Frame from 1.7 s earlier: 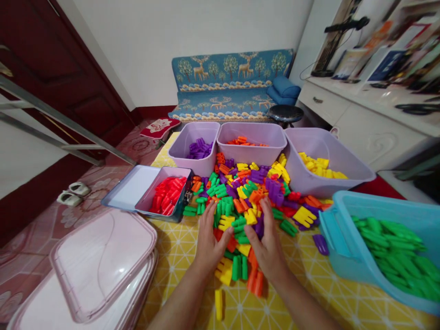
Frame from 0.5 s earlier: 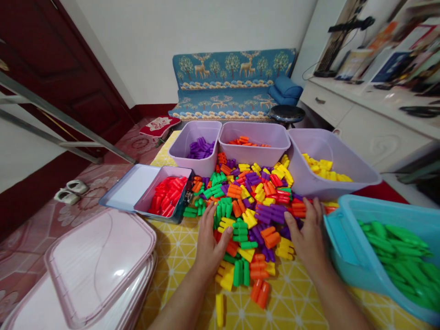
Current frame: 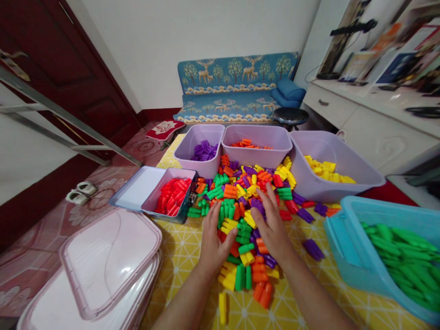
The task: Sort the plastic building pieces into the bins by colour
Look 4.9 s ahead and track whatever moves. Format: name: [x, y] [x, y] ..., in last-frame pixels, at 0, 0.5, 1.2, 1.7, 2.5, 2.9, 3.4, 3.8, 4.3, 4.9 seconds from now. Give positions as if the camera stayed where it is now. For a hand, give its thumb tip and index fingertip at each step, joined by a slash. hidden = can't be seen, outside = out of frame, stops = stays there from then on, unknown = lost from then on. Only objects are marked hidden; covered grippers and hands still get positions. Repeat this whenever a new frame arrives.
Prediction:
purple building piece: hidden hidden [251, 209] [238, 202] [198, 151] hidden hidden hidden hidden hidden
yellow building piece: hidden hidden hidden hidden [236, 191] [237, 191] [238, 199] [237, 198] [241, 199] hidden
purple building piece: hidden hidden hidden hidden hidden hidden [247, 203] [257, 197] hidden hidden
left hand: [233, 228]/[219, 204] [232, 227]/[220, 204] [236, 228]/[235, 206] [237, 206]/[237, 202] [203, 158]/[200, 144] [237, 200]/[239, 183] [240, 203]/[241, 192] [242, 203]/[240, 191] [242, 204]/[241, 187] [241, 202]/[245, 198]
right hand: [252, 209]/[256, 190] [289, 248]/[297, 226] [254, 230]/[252, 217] [255, 207]/[254, 210] [256, 209]/[252, 207] [256, 210]/[254, 198] [253, 205]/[249, 195] [261, 197]/[258, 197] [244, 203]/[244, 200] [308, 177]/[309, 168]

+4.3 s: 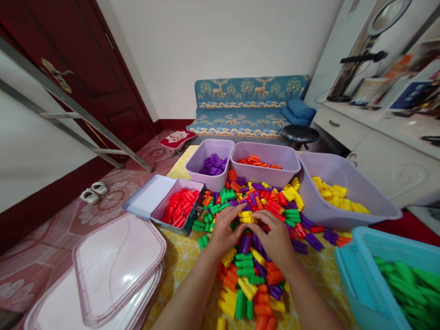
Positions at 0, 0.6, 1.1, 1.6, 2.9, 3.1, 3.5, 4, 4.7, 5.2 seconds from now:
red building piece: [274, 207] [274, 207] [269, 210] [259, 213] [195, 195] [168, 198] hidden hidden hidden hidden
orange building piece: hidden hidden hidden hidden hidden hidden [254, 221] [254, 219] [276, 157] hidden
left hand: [248, 223]/[248, 205] [247, 222]/[251, 217] [247, 221]/[251, 216] [249, 222]/[245, 202] [201, 199]/[187, 188] [157, 199]/[177, 188] [232, 214]/[231, 200] [239, 216]/[241, 208] [242, 216]/[246, 212] [244, 220]/[241, 199]
right hand: [250, 223]/[250, 219] [316, 203]/[318, 193] [271, 212]/[269, 206] [264, 215]/[264, 211] [265, 217]/[263, 209] [275, 215]/[273, 208] [263, 219]/[259, 213] [259, 220]/[255, 213] [280, 179]/[284, 165] [249, 210]/[243, 190]

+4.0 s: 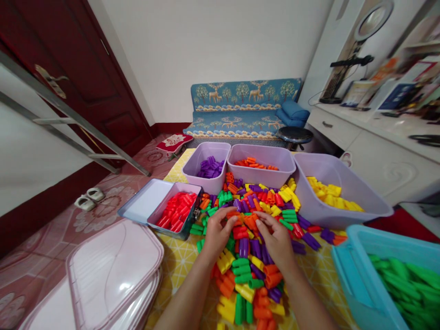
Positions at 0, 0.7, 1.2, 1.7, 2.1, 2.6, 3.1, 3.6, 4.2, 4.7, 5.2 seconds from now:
orange building piece: [251, 221] [270, 158] hidden hidden hidden hidden hidden hidden hidden hidden hidden
purple building piece: hidden [241, 206] [242, 207] [249, 213] [246, 220] [207, 177] hidden hidden hidden hidden hidden
green building piece: hidden hidden hidden hidden hidden hidden hidden hidden [249, 215] [253, 224] [384, 222]
left hand: [236, 218]/[238, 210] [239, 218]/[242, 214] [241, 222]/[238, 201] [240, 221]/[241, 207] [249, 231]/[249, 215] [209, 182]/[205, 171] [228, 197]/[235, 189] [232, 216]/[238, 200] [252, 229]/[254, 229] [257, 243]/[264, 237] [253, 231]/[255, 222]
right hand: [256, 221]/[252, 214] [274, 180]/[278, 166] [246, 211]/[239, 192] [253, 216]/[252, 207] [252, 223]/[251, 215] [253, 223]/[253, 214] [252, 223]/[250, 216] [252, 223]/[249, 217] [254, 223]/[251, 213] [257, 227]/[257, 227] [374, 231]/[370, 229]

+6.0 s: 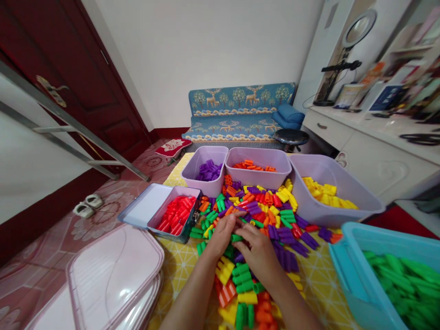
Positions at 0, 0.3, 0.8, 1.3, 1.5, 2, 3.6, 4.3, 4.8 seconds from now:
teal plastic bin: [395, 278] [395, 278] [395, 278] [401, 283] [397, 282] [382, 278] [376, 274] stops
green building piece: [237, 238] [254, 220] hidden hidden hidden hidden hidden hidden hidden
green building piece: hidden hidden hidden hidden hidden hidden [234, 232] [236, 226] [245, 224]
left hand: [235, 214]/[246, 213] [246, 225]/[252, 220] [250, 227]/[252, 223] [250, 228]/[252, 222] [251, 228]/[253, 222] [250, 228]/[252, 222] [235, 241]/[236, 225] [237, 231]/[232, 226] [243, 228]/[243, 222]
right hand: [237, 241]/[228, 233] [254, 226]/[254, 221] [373, 233]/[359, 207] [338, 253]/[333, 231] [338, 253]/[323, 235] [319, 250]/[307, 236] [280, 216]/[277, 210] [301, 215]/[281, 211] [244, 231]/[243, 229]

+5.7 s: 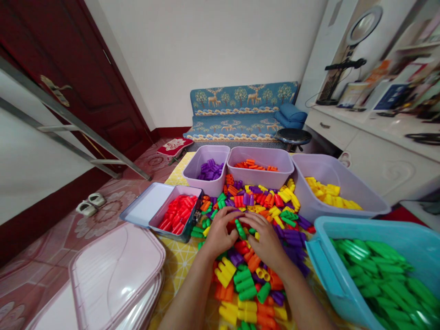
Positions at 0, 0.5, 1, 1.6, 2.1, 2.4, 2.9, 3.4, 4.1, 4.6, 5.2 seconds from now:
purple building piece: hidden hidden hidden hidden [238, 218] [234, 208] [213, 179] hidden hidden hidden hidden
red building piece: hidden hidden hidden hidden hidden hidden hidden hidden [241, 217] [243, 216] [226, 204]
left hand: [234, 231]/[245, 214] [225, 204]/[230, 201] [221, 191]/[220, 177] [243, 219]/[254, 218] [239, 220]/[241, 213] [232, 208]/[239, 202] [214, 187]/[220, 177] [223, 194]/[219, 175] [237, 222]/[242, 213] [237, 221]/[240, 209] [229, 207]/[226, 202]
right hand: [252, 234]/[238, 219] [253, 229]/[244, 224] [252, 229]/[243, 224] [252, 228]/[245, 226] [251, 228]/[245, 226] [251, 228]/[245, 225] [251, 228]/[245, 225] [251, 227]/[245, 225] [250, 227]/[244, 221] [244, 217]/[240, 213] [248, 214]/[248, 205]

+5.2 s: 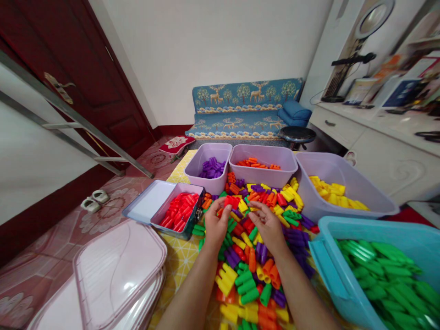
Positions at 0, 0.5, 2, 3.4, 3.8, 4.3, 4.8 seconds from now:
orange building piece: hidden hidden [263, 217] [281, 161] hidden hidden hidden
yellow building piece: hidden hidden hidden hidden [251, 219] [244, 212] [243, 214]
left hand: [231, 205]/[228, 200] [188, 201]/[200, 198] [237, 216]/[241, 208] [236, 209]/[239, 211] [241, 214]/[245, 214] [240, 215]/[241, 207] [238, 211]/[240, 208]
right hand: [250, 213]/[250, 204] [250, 213]/[249, 207] [255, 218]/[252, 206] [259, 204]/[257, 199] [255, 225]/[250, 215] [248, 217]/[245, 210] [246, 218]/[244, 213]

